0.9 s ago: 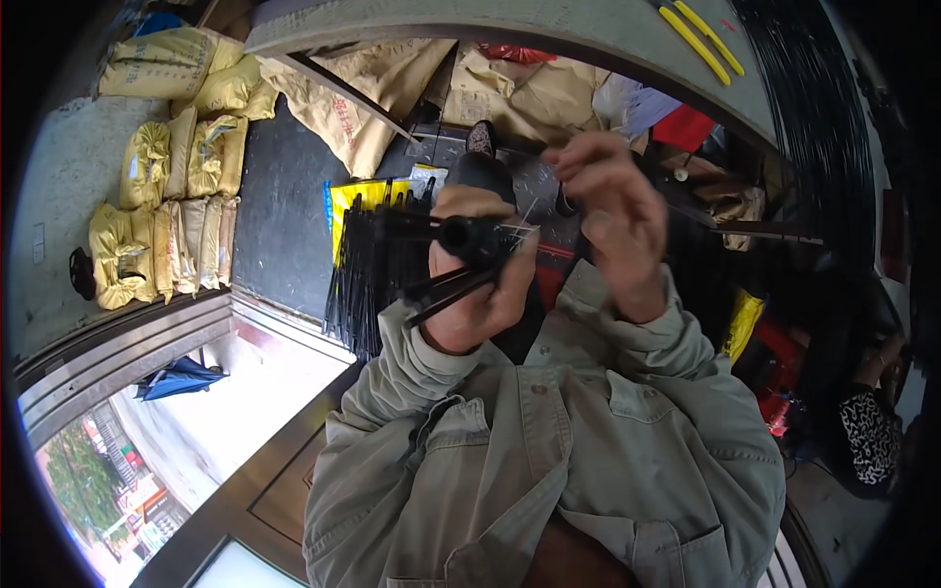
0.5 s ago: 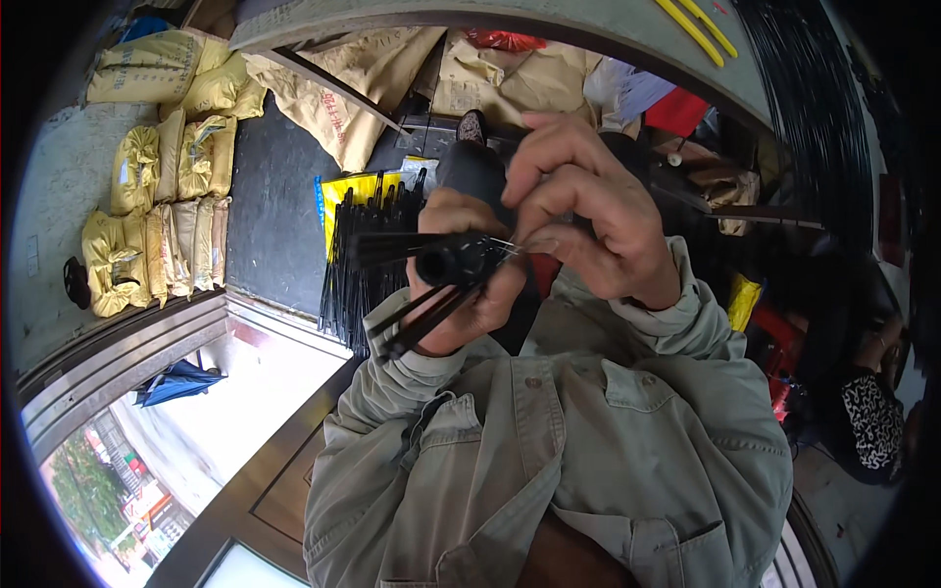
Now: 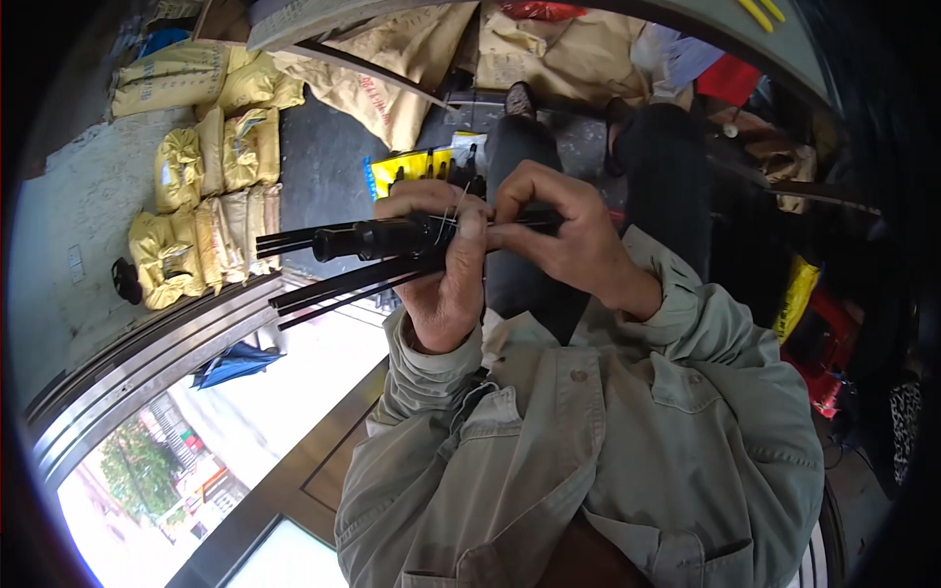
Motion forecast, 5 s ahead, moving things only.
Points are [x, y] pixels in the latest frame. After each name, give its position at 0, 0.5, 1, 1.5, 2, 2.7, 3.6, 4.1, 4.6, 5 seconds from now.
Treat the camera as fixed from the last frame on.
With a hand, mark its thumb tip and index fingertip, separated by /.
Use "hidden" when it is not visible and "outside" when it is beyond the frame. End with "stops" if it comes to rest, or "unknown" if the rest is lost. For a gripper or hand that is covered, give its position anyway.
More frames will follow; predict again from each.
black umbrella frame with ribs: [438, 240] [437, 239] [427, 217] [523, 198] [506, 193] [540, 203] [543, 274] [544, 259] [481, 236] [470, 241]
yellow-handled pliers: [757, 10] [757, 10] [757, 10] outside [648, 157] [650, 223] [668, 300] [663, 259] [646, 194] [583, 136]
left hand: [481, 219]/[448, 205] [486, 222]/[456, 211] [492, 201]/[461, 179] [556, 210]/[539, 198] [552, 209]/[531, 191] [564, 226]/[554, 159] [590, 334]/[617, 257] [598, 315]/[604, 230] [561, 279]/[510, 142] [526, 221]/[459, 135]
right hand: [497, 234]/[505, 214] [482, 224]/[504, 216] [542, 157]/[546, 123] outside [692, 131]/[677, 99] [699, 186]/[696, 188] [706, 357]/[682, 275] [717, 285]/[689, 247] [621, 261]/[612, 229] [521, 233]/[537, 188]

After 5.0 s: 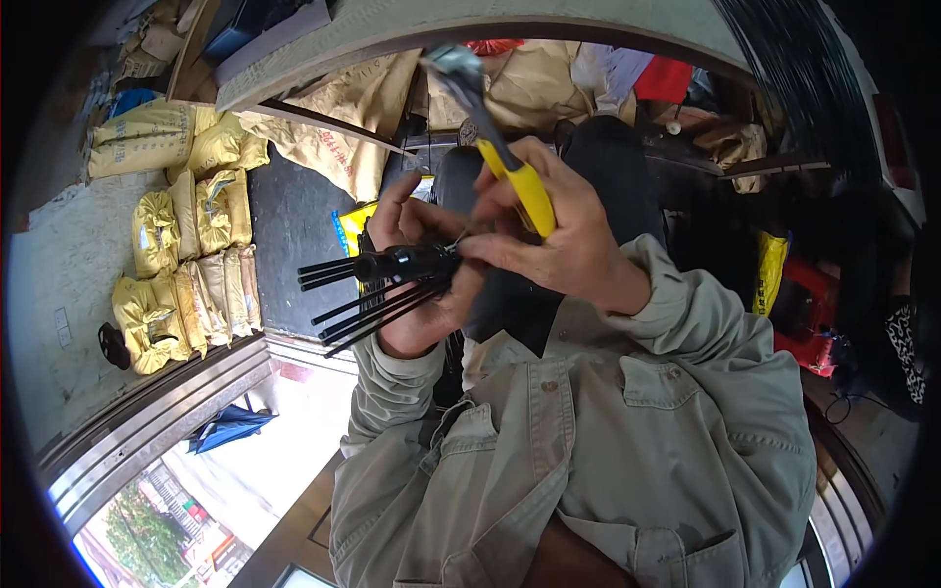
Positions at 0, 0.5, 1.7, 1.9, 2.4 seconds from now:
black umbrella frame with ribs: [429, 266] [418, 258] [428, 289] [427, 284] [423, 268]
yellow-handled pliers: [500, 154] [501, 171] [574, 273] [576, 274] [557, 215]
left hand: [477, 242]/[407, 174] [463, 239]/[393, 160] [490, 334]/[485, 239] [473, 320]/[478, 240] [490, 283]/[471, 212]
right hand: [472, 252]/[479, 209] [519, 222]/[507, 201] [614, 308]/[567, 218] [609, 309]/[567, 227] [606, 211]/[586, 178]

